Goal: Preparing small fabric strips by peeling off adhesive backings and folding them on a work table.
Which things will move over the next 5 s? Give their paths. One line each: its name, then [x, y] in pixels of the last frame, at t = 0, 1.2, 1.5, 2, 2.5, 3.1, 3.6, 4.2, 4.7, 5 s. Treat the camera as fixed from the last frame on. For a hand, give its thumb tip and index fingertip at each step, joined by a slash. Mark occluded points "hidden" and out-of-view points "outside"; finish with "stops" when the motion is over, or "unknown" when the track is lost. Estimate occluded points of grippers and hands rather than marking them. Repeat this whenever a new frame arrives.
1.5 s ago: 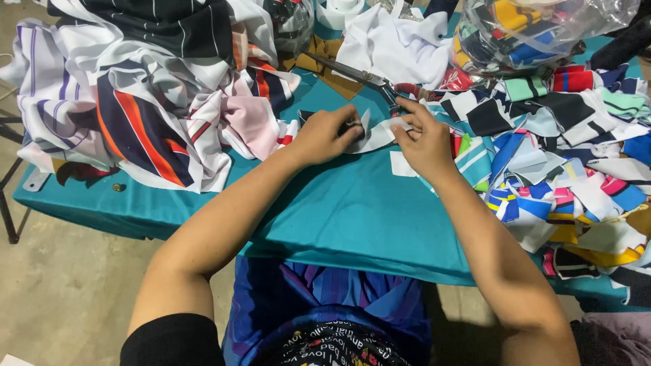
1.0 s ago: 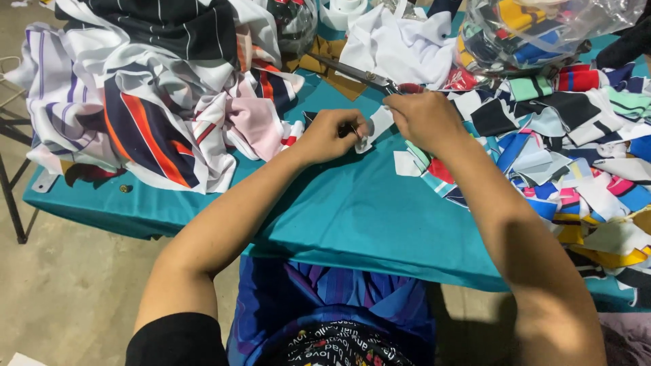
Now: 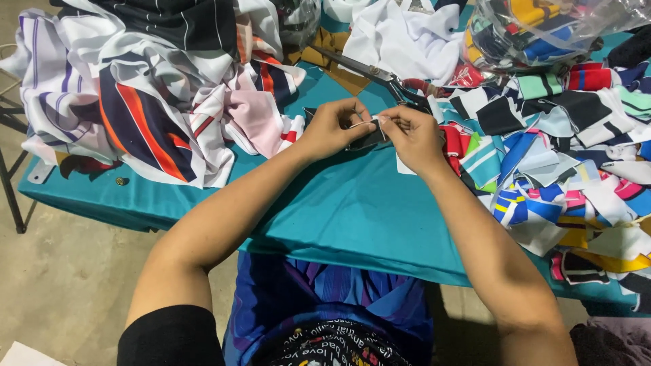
black fabric strip with white backing: [366, 135] [391, 106] [394, 98] [381, 95] [377, 106] [368, 114] [371, 112] [375, 107] stops
left hand: [371, 126]/[371, 123] [355, 121]/[356, 121] [337, 96]/[348, 85] [317, 72]/[321, 74] [321, 105]/[321, 108] [318, 105]/[318, 103] [315, 100]/[316, 100] [320, 106]/[315, 108] [317, 104]/[315, 86] [321, 112]/[318, 110]
right hand: [383, 118]/[377, 116] [445, 89]/[434, 88] [454, 85]/[444, 84] [439, 87]/[432, 91] [443, 95]/[439, 87] [429, 101]/[424, 98] [424, 113]/[435, 92] [442, 97]/[443, 93] [446, 95]/[442, 95] [451, 93]/[451, 91]

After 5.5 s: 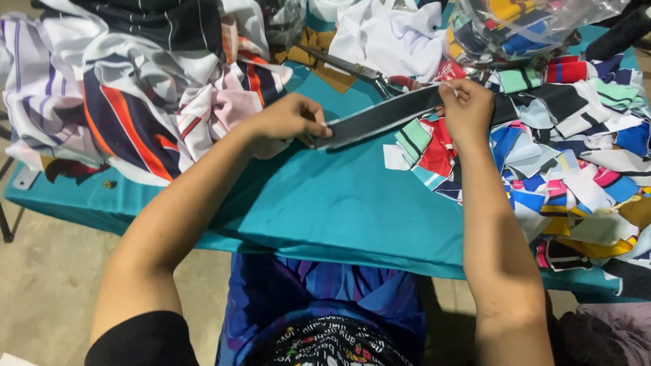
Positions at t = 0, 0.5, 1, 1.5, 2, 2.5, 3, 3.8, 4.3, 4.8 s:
black fabric strip with white backing: [380, 116] [376, 113] [357, 123] [323, 132] [320, 131] [340, 128] [342, 127] [343, 127] stops
left hand: [328, 135]/[328, 132] [317, 127]/[315, 126] [318, 129]/[319, 128] [315, 124]/[317, 128] [324, 120]/[316, 132] [323, 124]/[317, 132] [320, 125]/[316, 132] [320, 127]/[319, 133] [328, 122]/[318, 127] [331, 124]/[332, 121]
right hand: [443, 86]/[442, 83] [443, 88]/[443, 87] [395, 95]/[394, 90] [332, 117]/[327, 116] [326, 127]/[321, 116] [407, 133]/[406, 123] [422, 138]/[435, 141] [391, 131]/[377, 115] [386, 157]/[372, 138] [382, 114]/[406, 144]

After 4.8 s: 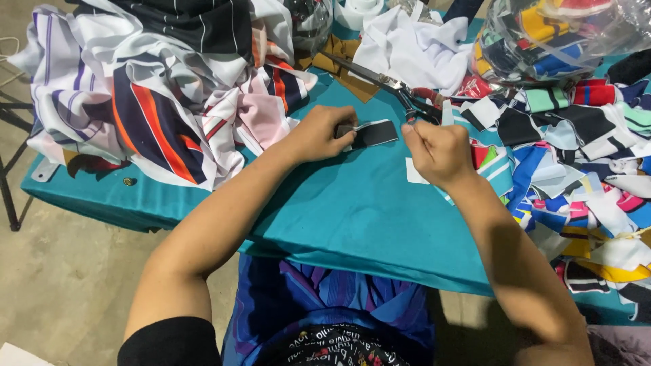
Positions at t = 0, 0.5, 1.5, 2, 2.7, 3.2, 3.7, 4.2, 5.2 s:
black fabric strip with white backing: [370, 134] [382, 144] [379, 137] [379, 134] [378, 131] [384, 131] [368, 140] [362, 142] [373, 138]
left hand: [354, 132]/[355, 128] [365, 145]/[377, 148] [356, 134]/[361, 133] [352, 130]/[358, 128] [352, 125]/[353, 123] [360, 138]/[360, 136] [362, 142]/[361, 137] [368, 139]/[364, 141] [366, 142]/[366, 139]
right hand: [407, 125]/[430, 156] [381, 147]/[377, 131] [387, 141]/[386, 135] [394, 135]/[390, 131] [397, 133]/[394, 127] [411, 122]/[410, 119] [374, 141]/[376, 136] [371, 146]/[365, 134] [383, 143]/[382, 139]

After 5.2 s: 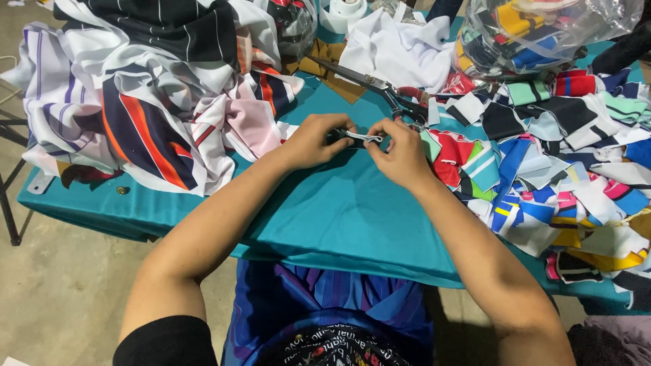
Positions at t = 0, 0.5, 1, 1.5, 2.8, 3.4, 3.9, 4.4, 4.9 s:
black fabric strip with white backing: [360, 137] [361, 141] [363, 141] [363, 152] [365, 143] [359, 144] [356, 147] [356, 141] [355, 136]
left hand: [352, 142]/[353, 138] [353, 147]/[351, 139] [358, 145]/[356, 140] [356, 143]/[354, 142] [358, 144]/[356, 142] [347, 134]/[357, 130] [346, 122]/[352, 129] [352, 139]/[356, 127] [351, 138]/[357, 132]

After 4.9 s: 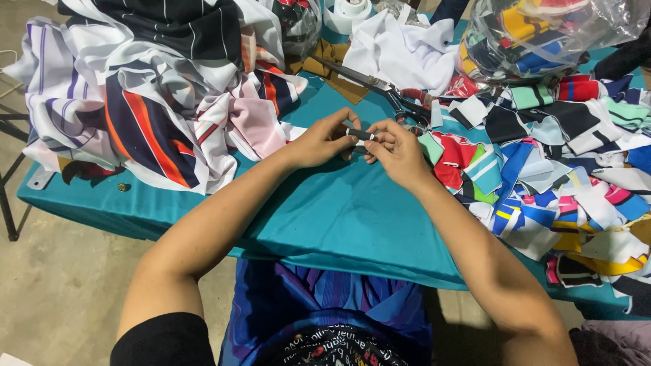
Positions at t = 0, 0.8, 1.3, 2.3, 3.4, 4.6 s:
black fabric strip with white backing: [359, 136] [362, 135] [366, 138] [375, 141] hidden hidden
left hand: [355, 138]/[361, 132] [358, 141]/[361, 126] [359, 139]/[366, 127] [373, 156]/[386, 125] [378, 158]/[382, 123] [498, 249]/[466, 253]
right hand: [367, 143]/[365, 134] [364, 143]/[368, 131] [362, 145]/[368, 132] [366, 142]/[363, 134] [516, 48]/[530, 31] [448, 253]/[463, 201]

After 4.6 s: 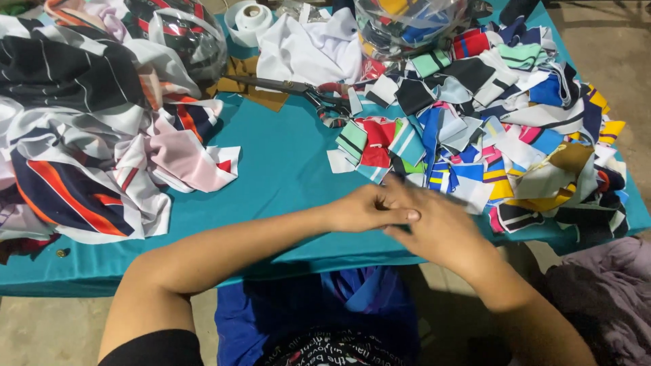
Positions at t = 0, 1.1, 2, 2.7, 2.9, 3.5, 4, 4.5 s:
black fabric strip with white edging: [414, 97] [414, 97] [409, 97] [278, 151] [278, 163] [276, 165] [304, 129] [299, 129]
pale pink and white cloth: [186, 158] [186, 158] [186, 158] [186, 158] [186, 158] [186, 158] [186, 158] [157, 144]
left hand: [416, 216]/[392, 228] [439, 188]/[444, 180] [415, 111]/[420, 73] [264, 123]/[244, 143] [274, 125]/[264, 141] [278, 128]/[279, 144] [279, 133]/[280, 146] [225, 146]/[223, 126]
right hand: [385, 231]/[386, 178] [468, 166]/[474, 140] [437, 160]/[453, 126] [398, 138]/[412, 102] [316, 156]/[298, 120] [289, 162]/[263, 117] [342, 98]/[322, 92] [332, 93]/[325, 96]

